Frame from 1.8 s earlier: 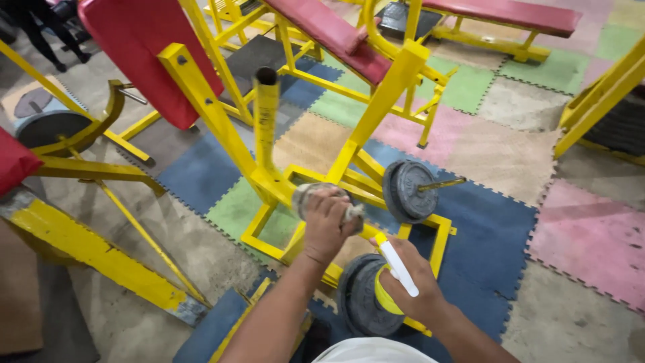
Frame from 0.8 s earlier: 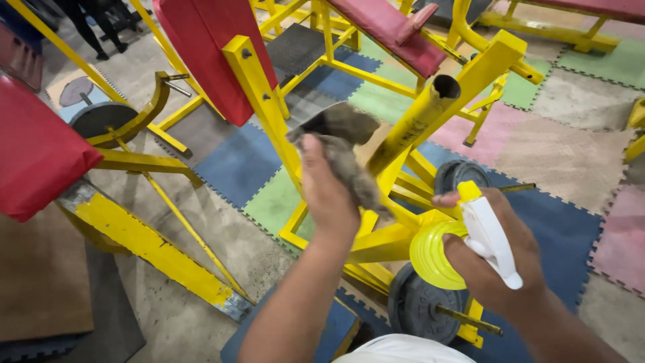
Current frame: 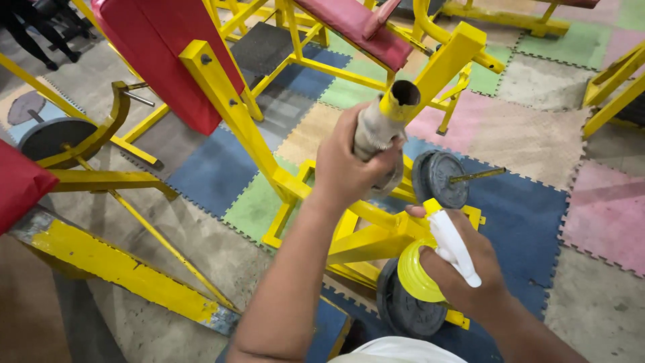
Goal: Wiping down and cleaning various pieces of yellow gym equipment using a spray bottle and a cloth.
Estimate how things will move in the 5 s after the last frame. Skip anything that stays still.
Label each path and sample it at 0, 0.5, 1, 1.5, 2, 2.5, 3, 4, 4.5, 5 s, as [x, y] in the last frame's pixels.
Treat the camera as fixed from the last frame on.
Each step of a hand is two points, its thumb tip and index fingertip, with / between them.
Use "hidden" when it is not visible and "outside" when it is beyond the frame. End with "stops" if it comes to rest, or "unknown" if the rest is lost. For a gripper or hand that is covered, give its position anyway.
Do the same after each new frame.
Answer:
grey cleaning cloth: [379, 141] [347, 191] [365, 204] [367, 230] [386, 248] [379, 256] [378, 271] [389, 243] [377, 254] [385, 259]
yellow spray bottle with white trigger head: [435, 257] [421, 259] [418, 260] [412, 267] [412, 280] [418, 295] [403, 291] [413, 286] [420, 297] [413, 285]
left hand: [403, 152]/[383, 106] [357, 181]/[344, 164] [356, 186]/[347, 183] [373, 216]/[362, 208] [370, 221]/[392, 223] [375, 244]/[375, 236] [366, 251]/[367, 249] [385, 230]/[395, 240] [378, 242]/[382, 234] [386, 246]/[377, 237]
right hand: [428, 252]/[421, 214] [412, 254]/[402, 217] [409, 255]/[397, 220] [403, 263]/[389, 229] [399, 281]/[393, 246] [405, 297]/[397, 265] [393, 291]/[387, 261] [401, 284]/[397, 261] [408, 295]/[408, 273] [404, 285]/[402, 260]

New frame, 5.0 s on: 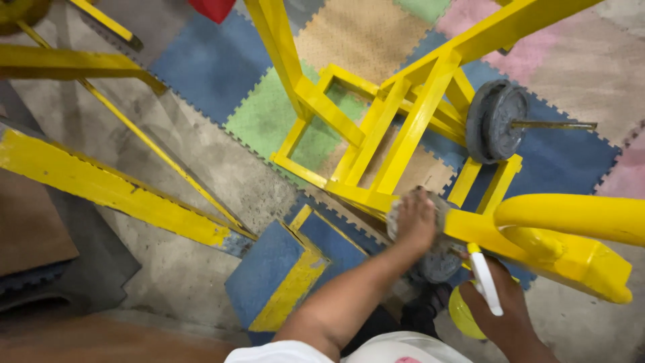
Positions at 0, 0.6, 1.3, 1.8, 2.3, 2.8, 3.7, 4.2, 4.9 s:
grey cleaning cloth: [423, 217] [467, 243] [435, 229] [466, 255] [481, 284] [492, 229] [440, 199] [628, 298] outside
yellow spray bottle with white trigger head: [478, 292] [506, 324] [514, 331] [531, 340] [570, 357] outside outside outside outside
left hand: [429, 205]/[418, 187] [485, 219]/[492, 222] [469, 199]/[471, 197] [458, 204]/[488, 200] [447, 260]/[486, 242] [538, 264]/[555, 235] [548, 193]/[510, 192] outside outside
right hand: [464, 287]/[469, 256] [494, 311]/[502, 279] [501, 324]/[509, 290] [517, 329]/[527, 297] [547, 343]/[575, 319] [569, 356]/[579, 330] outside/[588, 340] outside outside

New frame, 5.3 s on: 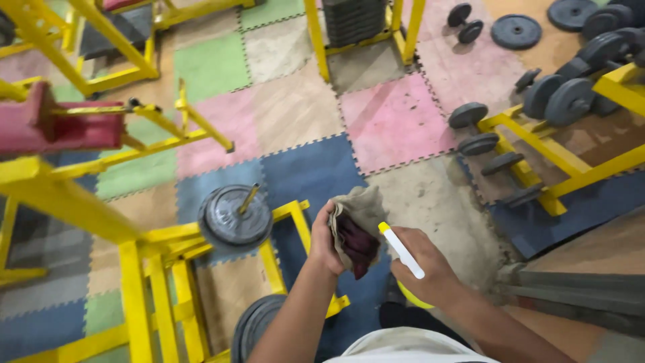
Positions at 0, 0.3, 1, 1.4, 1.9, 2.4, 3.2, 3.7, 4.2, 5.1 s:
grey cleaning cloth: [358, 227] [393, 186] [472, 114] [470, 48] outside outside outside outside outside outside
yellow spray bottle with white trigger head: [407, 264] [455, 228] [520, 156] [511, 88] [487, 10] outside outside outside outside outside
left hand: [332, 201]/[360, 198] [373, 166]/[396, 162] [457, 93]/[480, 95] [455, 29]/[481, 28] outside outside outside outside outside outside
right hand: [396, 263]/[388, 232] [445, 227]/[438, 196] [508, 156]/[505, 124] [503, 84]/[505, 54] [480, 12]/outside outside outside outside outside outside

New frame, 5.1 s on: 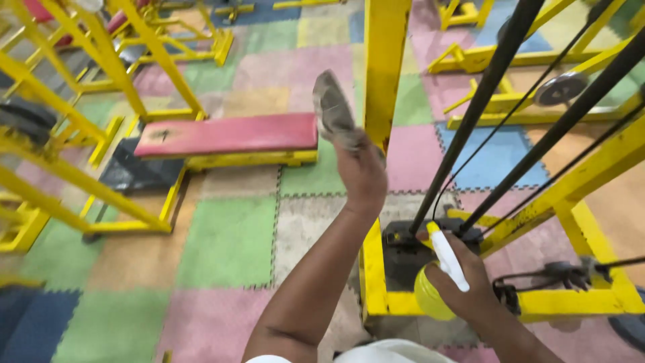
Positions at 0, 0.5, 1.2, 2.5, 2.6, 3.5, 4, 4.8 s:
grey cleaning cloth: [338, 113] [405, 96] [387, 122] [373, 184] [375, 202] [378, 218] [382, 269] [458, 289]
yellow spray bottle with white trigger head: [440, 272] [425, 260] [430, 266] [431, 294] [429, 293] [422, 337] [448, 356] outside
left hand: [365, 137]/[364, 137] [431, 107]/[445, 71] [407, 133]/[417, 110] [375, 197]/[364, 166] [374, 214]/[369, 185] [391, 236]/[383, 208] [390, 304]/[387, 267] [457, 318]/[476, 293]
right hand: [432, 267]/[427, 235] [422, 257]/[425, 231] [426, 267]/[428, 238] [423, 289]/[427, 260] [422, 287]/[428, 257] [413, 345]/[423, 312] outside/[445, 325] outside/[470, 358]

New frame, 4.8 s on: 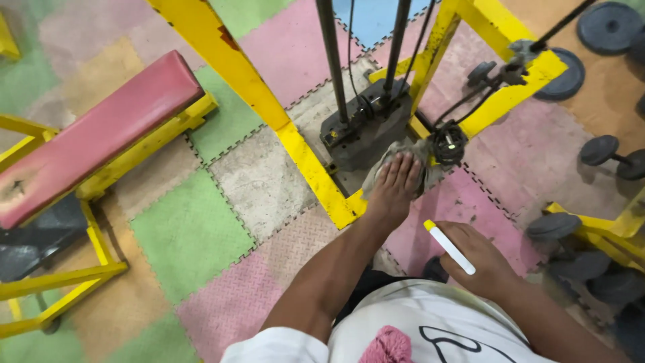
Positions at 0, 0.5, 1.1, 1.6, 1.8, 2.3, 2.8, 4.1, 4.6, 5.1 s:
grey cleaning cloth: [399, 167] [331, 191] [302, 153] [335, 195] [352, 195] [384, 172] [420, 198] [440, 122] [441, 122] [442, 130]
yellow spray bottle with white trigger head: [450, 249] [409, 243] [412, 249] [414, 236] [419, 240] [435, 248] [458, 234] [540, 197] [552, 179] [565, 152]
left hand: [412, 192]/[415, 161] [342, 204]/[312, 188] [298, 151]/[290, 149] [356, 215]/[327, 190] [367, 220]/[362, 189] [390, 194]/[395, 166] [416, 203]/[417, 194] [443, 132]/[446, 105] [445, 128]/[449, 100] [448, 141]/[452, 111]
right hand: [444, 260]/[436, 226] [407, 255]/[397, 223] [408, 262]/[396, 231] [410, 249]/[400, 216] [413, 250]/[404, 219] [425, 254]/[426, 222] [443, 233]/[452, 203] [525, 199]/[527, 168] [538, 188]/[546, 155] [550, 151]/[554, 121]

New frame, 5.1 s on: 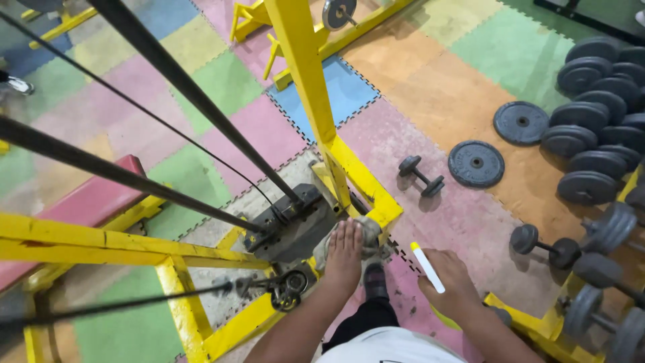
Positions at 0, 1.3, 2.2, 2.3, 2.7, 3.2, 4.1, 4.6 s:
grey cleaning cloth: [348, 238] [364, 166] [430, 141] [437, 133] [461, 115] [457, 101] [390, 54] [372, 20]
yellow spray bottle with white trigger head: [432, 279] [441, 178] [511, 138] [512, 137] [520, 129] [503, 114] [427, 66] [401, 29]
left hand: [354, 249]/[356, 223] [374, 165]/[357, 150] [410, 126]/[434, 126] [416, 118]/[440, 117] [431, 94]/[462, 89] [443, 78]/[463, 84] [382, 39]/[398, 45] [361, 8]/[379, 9]
right hand: [423, 276]/[420, 249] [439, 186]/[424, 163] [501, 144]/[490, 117] [503, 143]/[490, 117] [509, 136]/[503, 106] [493, 119]/[486, 91] [422, 70]/[418, 48] [397, 35]/[394, 11]

